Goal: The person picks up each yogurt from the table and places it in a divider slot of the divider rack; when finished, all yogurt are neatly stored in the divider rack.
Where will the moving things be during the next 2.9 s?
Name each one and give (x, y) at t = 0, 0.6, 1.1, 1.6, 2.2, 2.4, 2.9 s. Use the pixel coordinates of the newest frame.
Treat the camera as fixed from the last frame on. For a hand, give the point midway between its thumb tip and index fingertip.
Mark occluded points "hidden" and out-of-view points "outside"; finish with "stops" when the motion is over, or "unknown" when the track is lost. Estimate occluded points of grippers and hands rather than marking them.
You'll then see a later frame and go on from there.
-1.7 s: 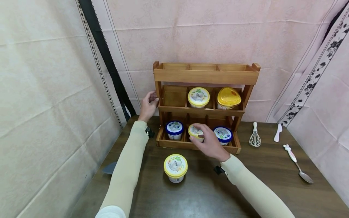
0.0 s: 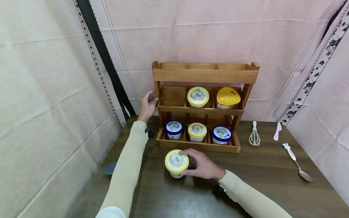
yogurt cup with yellow-rimmed lid: (177, 163) (174, 140) (172, 127) (172, 114) (172, 97) (172, 94) (170, 93)
right hand: (179, 163) (177, 140) (175, 127) (175, 114) (173, 98) (173, 94) (172, 95)

